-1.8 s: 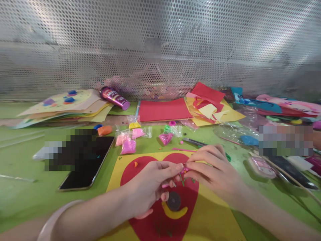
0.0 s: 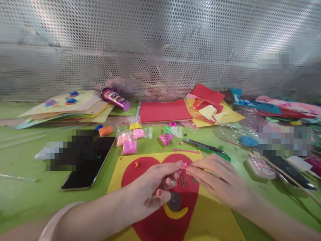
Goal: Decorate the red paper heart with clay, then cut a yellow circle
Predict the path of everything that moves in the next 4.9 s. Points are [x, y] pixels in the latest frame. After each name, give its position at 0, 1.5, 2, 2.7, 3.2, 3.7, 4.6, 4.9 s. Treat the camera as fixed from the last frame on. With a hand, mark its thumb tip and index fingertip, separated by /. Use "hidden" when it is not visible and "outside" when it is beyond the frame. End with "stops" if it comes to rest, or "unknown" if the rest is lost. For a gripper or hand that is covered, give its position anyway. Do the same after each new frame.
pink clay flower with orange center: [185, 165] [167, 159] [165, 159] [163, 160] [164, 161] [172, 169] [174, 173] [175, 173]
left hand: [181, 162]/[178, 171] [165, 156]/[158, 167] unknown

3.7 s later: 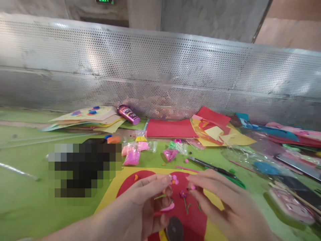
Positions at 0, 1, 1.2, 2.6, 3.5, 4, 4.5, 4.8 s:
pink clay flower with orange center: [174, 180] [176, 184] [177, 184] [184, 200] [184, 201] [182, 198] [182, 196] [181, 200]
left hand: [170, 177]/[166, 184] [171, 180]/[169, 196] [173, 180]/[169, 198] [181, 192]/[172, 214] [183, 191]/[174, 215] [181, 193]/[176, 210] [181, 193]/[176, 213] [179, 196]/[177, 211]
right hand: [198, 192]/[185, 186] [195, 202]/[177, 186] [196, 196]/[188, 189] [198, 208]/[185, 206] [191, 203]/[184, 195] [185, 205]/[179, 190] [185, 202]/[182, 193] [182, 204]/[178, 192]

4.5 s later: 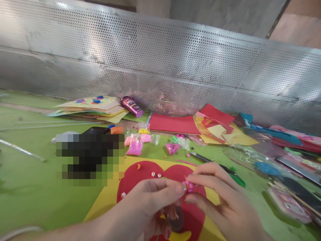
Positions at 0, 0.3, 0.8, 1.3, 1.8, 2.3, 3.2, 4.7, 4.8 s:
pink clay flower with orange center: [189, 186] [187, 189] [187, 189] [186, 189] [185, 189] [184, 188] [184, 184] [157, 225] [158, 223]
left hand: [187, 183]/[181, 201] [185, 186]/[181, 200] [183, 184]/[180, 200] [184, 187]/[181, 201] [184, 187]/[180, 199] [184, 186]/[179, 198] [169, 160]/[170, 167] [152, 221]/[153, 226] [151, 219]/[154, 224]
right hand: [191, 192]/[188, 183] [188, 194]/[185, 182] [190, 191]/[186, 183] [188, 193]/[185, 183] [186, 194]/[184, 182] [194, 187]/[185, 181] [185, 180]/[184, 188] [157, 222]/[156, 227] [158, 222]/[156, 224]

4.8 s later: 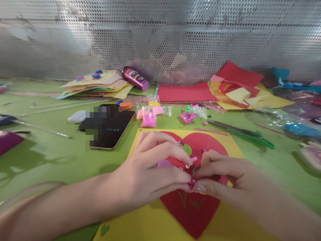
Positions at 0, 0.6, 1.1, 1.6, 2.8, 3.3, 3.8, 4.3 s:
pink clay flower with orange center: [193, 184] [197, 177] [197, 173] [195, 174] [178, 192] [178, 190] [180, 190] [180, 192]
left hand: [187, 181]/[189, 184] [187, 170]/[189, 177] [192, 179]/[197, 184] [193, 176]/[193, 188] [164, 157]/[172, 159] [163, 159]/[172, 162] [166, 192]/[172, 195] [170, 196]/[177, 195]
right hand: [192, 183]/[189, 184] [196, 173]/[191, 175] [200, 174]/[193, 170] [198, 182]/[190, 164] [175, 194]/[173, 190] [176, 195]/[171, 185] [201, 190]/[177, 187] [205, 180]/[190, 184]

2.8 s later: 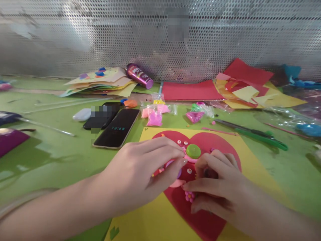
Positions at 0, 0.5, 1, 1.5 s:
left hand: [178, 160]/[185, 161] [176, 161]/[185, 164] [180, 197]/[186, 200] [183, 201]/[190, 199]
right hand: [187, 198]/[184, 193] [187, 198]/[182, 188] [216, 194]/[190, 191] [220, 183]/[203, 187]

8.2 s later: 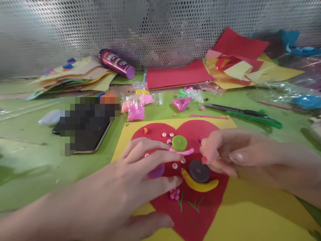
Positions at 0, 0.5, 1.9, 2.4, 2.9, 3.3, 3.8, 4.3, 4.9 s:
thin pink sculpting tool: [208, 116] [208, 116] [208, 116] [208, 116] [208, 116] [208, 116] [208, 116] [209, 118] [213, 110]
left hand: [164, 212]/[180, 186] [163, 212]/[181, 186] [164, 209]/[182, 184] [165, 211]/[183, 185] [165, 212]/[182, 185] [166, 212]/[181, 183] [167, 204]/[182, 181] [166, 200]/[182, 181] [165, 200]/[180, 183]
right hand: [229, 158]/[216, 167] [228, 160]/[215, 166] [220, 162]/[213, 171] [221, 162]/[211, 169] [224, 135]/[219, 144] [216, 115]/[211, 111] [212, 118]/[208, 121] [215, 118]/[214, 121] [216, 114]/[212, 112]

